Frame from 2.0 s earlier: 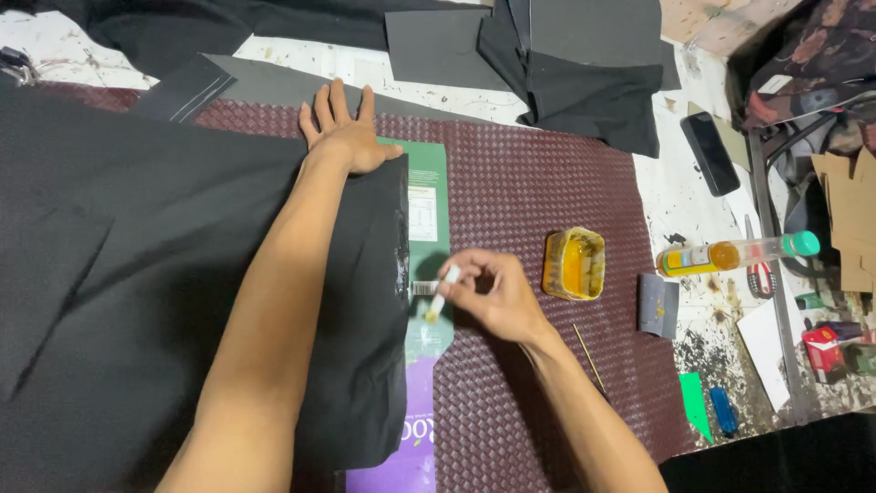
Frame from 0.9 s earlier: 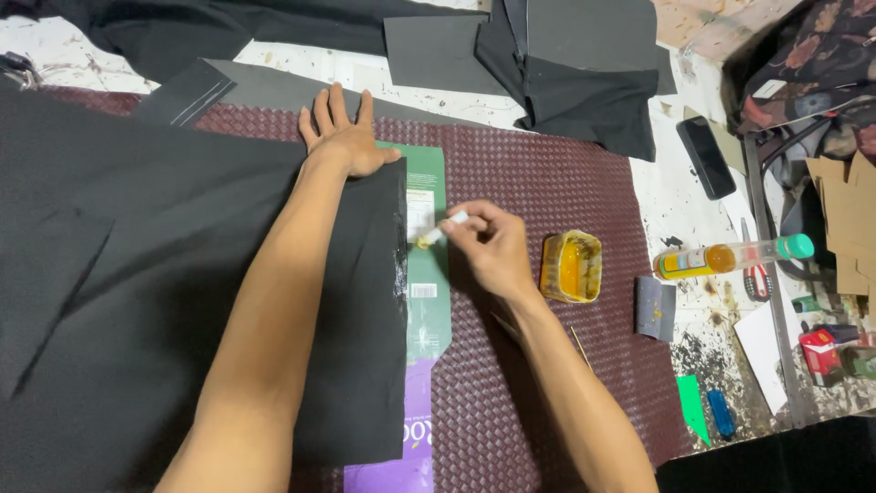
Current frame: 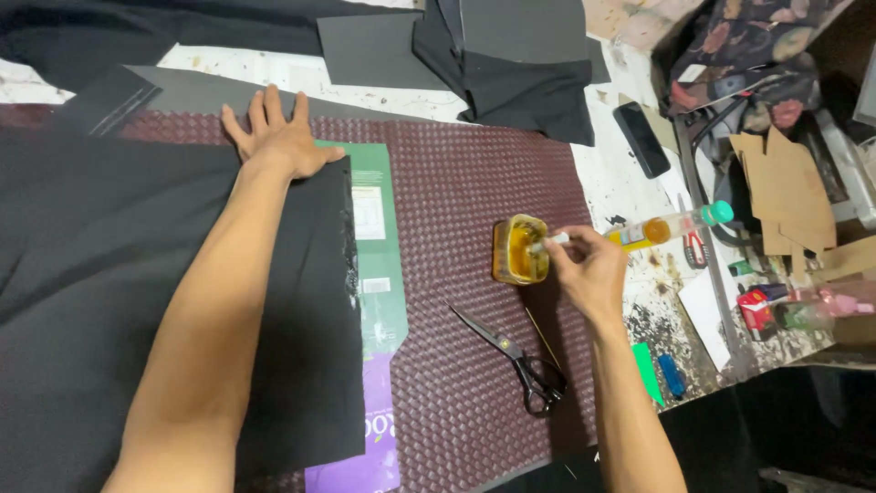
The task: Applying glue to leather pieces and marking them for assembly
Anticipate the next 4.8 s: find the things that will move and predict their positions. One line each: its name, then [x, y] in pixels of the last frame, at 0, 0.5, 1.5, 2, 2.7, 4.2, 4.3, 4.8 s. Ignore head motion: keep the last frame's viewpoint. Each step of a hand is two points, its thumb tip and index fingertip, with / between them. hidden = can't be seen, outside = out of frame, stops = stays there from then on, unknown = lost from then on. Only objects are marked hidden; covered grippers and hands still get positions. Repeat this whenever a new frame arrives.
small white glue brush: [549, 242] [541, 248] [452, 316] [363, 295] [363, 392] [376, 299] [366, 301] [361, 365]
black fabric panel with zip pocket: [130, 294] [134, 295] [66, 315] [68, 323] [71, 322] stops
left hand: [344, 151]/[300, 92] [337, 142]/[325, 147] [319, 276]/[319, 224] [336, 288]/[324, 228] stops
right hand: [545, 242]/[552, 235] [534, 252]/[545, 247] [458, 309]/[458, 295] [364, 296]/[366, 283] [363, 400]/[361, 384] [376, 302]/[376, 288] [367, 303]/[365, 291] [359, 377]/[359, 361]

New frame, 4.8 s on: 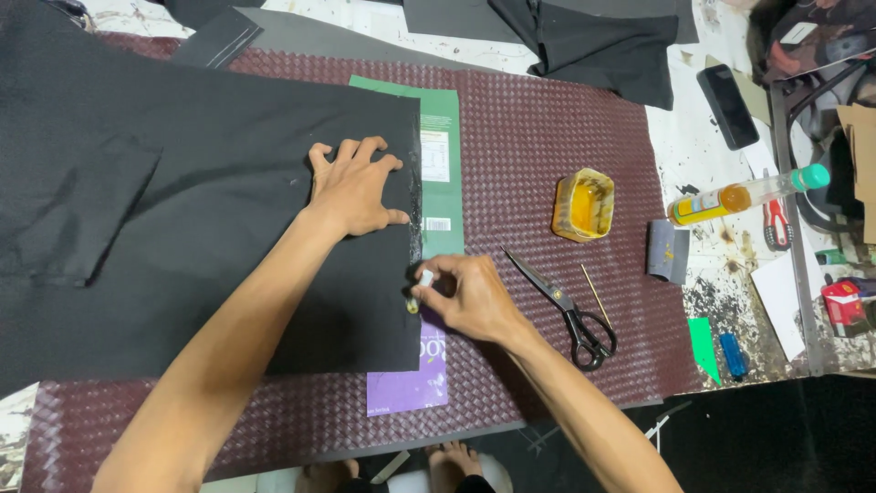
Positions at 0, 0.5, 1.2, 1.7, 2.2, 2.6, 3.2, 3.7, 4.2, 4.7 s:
small white glue brush: [420, 289] [600, 228] [611, 206] [597, 261] [436, 290] [428, 286] [461, 341] [423, 286] [537, 277] [602, 206]
left hand: [401, 220]/[396, 168] [402, 219]/[391, 168] [384, 292]/[390, 272] [382, 304]/[390, 280] [391, 299]/[395, 278] [393, 265]/[404, 256] [397, 314]/[402, 253] [397, 315]/[400, 252] [396, 319]/[403, 244] [407, 345]/[397, 257]
right hand: [418, 298]/[419, 285] [604, 230]/[607, 220] [604, 211]/[612, 199] [597, 265]/[602, 251] [433, 296]/[439, 281] [422, 290]/[428, 276] [457, 338]/[458, 328] [421, 290]/[424, 277] [540, 271]/[542, 260] [601, 207]/[605, 197]

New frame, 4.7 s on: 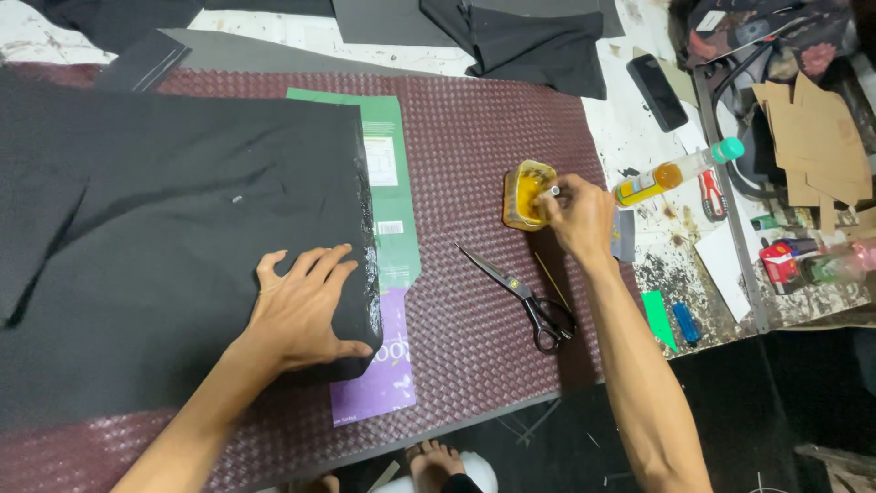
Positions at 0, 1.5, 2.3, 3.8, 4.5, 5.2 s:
small white glue brush: [547, 196] [403, 325] [401, 389] [554, 188] [576, 210] [387, 341]
left hand: [368, 353]/[350, 266] [351, 327]/[355, 315] [358, 351]/[361, 322] [357, 368]/[363, 321] stops
right hand: [546, 198]/[549, 188] [401, 329]/[406, 312] [394, 397]/[395, 385] [556, 192]/[560, 174] [576, 209]/[586, 200] [384, 346]/[384, 331]

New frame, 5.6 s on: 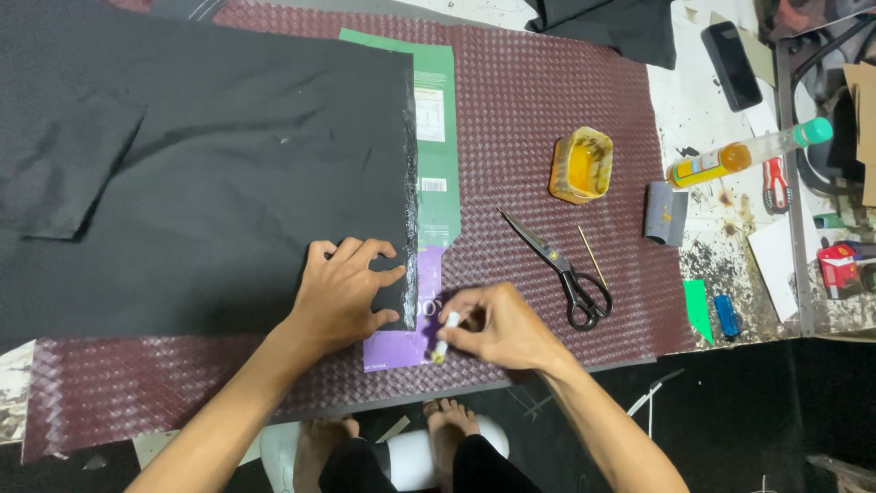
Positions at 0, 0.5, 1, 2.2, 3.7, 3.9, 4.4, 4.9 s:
small white glue brush: [446, 336] [417, 314] [426, 267] [611, 147] [430, 65] [418, 75] [417, 51] [453, 55]
black fabric panel with zip pocket: [178, 178] [180, 176] [180, 174] [195, 176] [171, 180] [178, 183] stops
left hand: [390, 319]/[398, 275] [390, 319]/[399, 276] [390, 320]/[399, 276] [387, 206]/[394, 191] [394, 115]/[393, 86] stops
right hand: [445, 346]/[445, 330] [414, 321]/[411, 305] [422, 267]/[422, 255] [607, 147]/[620, 137] [426, 69]/[436, 57] [412, 78]/[422, 70] [412, 57]/[421, 50] [452, 61]/[464, 49]

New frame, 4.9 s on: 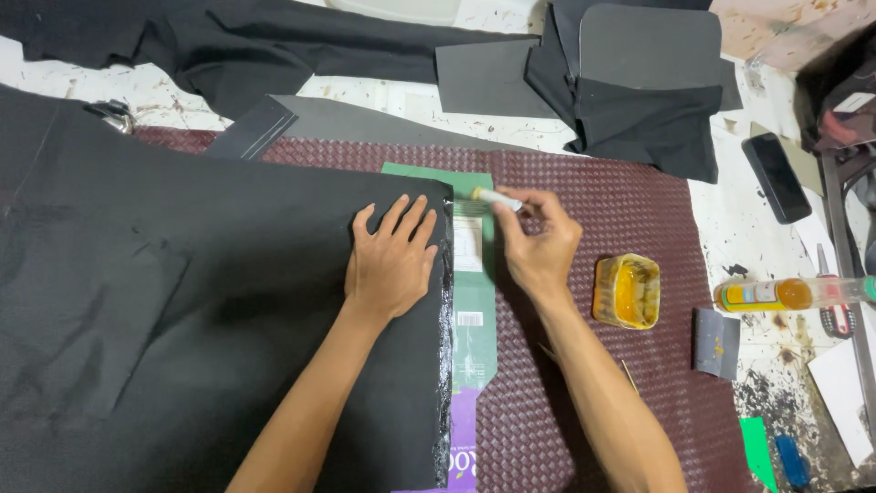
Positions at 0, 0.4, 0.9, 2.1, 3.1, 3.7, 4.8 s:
small white glue brush: [497, 200] [461, 210] [487, 148] [686, 260] [771, 400] [747, 368] [709, 352]
small curved grey leather piece: [716, 344] [716, 344] [716, 344] [716, 344] [716, 344] [714, 339] [645, 302]
right hand: [495, 204]/[509, 196] [455, 213]/[463, 206] [483, 151]/[493, 147] [669, 270]/[697, 284] [753, 399]/[745, 396] [700, 352]/[722, 367] [680, 363]/[692, 346]

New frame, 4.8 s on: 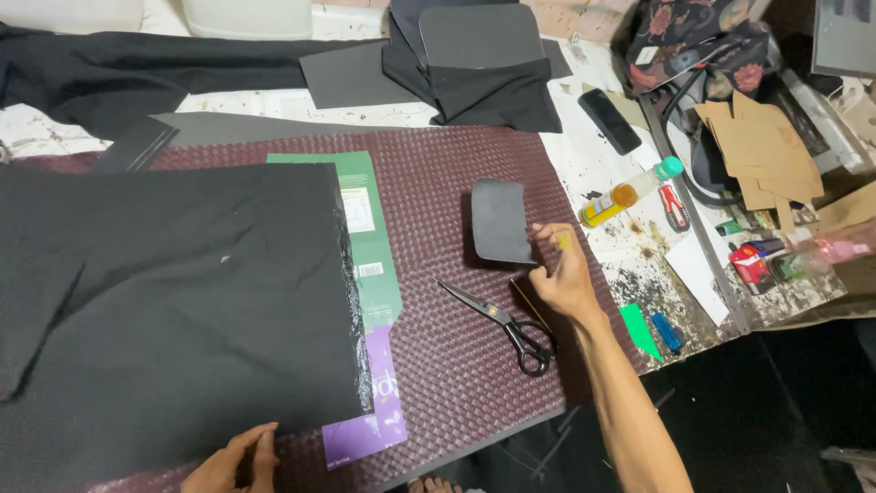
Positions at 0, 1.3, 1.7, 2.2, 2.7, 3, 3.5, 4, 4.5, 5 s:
black fabric panel with zip pocket: [130, 308] [89, 325] [85, 335] [90, 321] [97, 316] [78, 327] [2, 298] outside outside outside
left hand: [264, 428]/[273, 421] [265, 439]/[271, 434] outside outside outside outside outside unknown
right hand: [543, 264]/[545, 247] [508, 191]/[526, 166] [362, 369]/[366, 329] [303, 434]/[290, 422] [312, 429]/[297, 426] [310, 427]/[296, 430] [294, 301]/[283, 272] outside outside outside

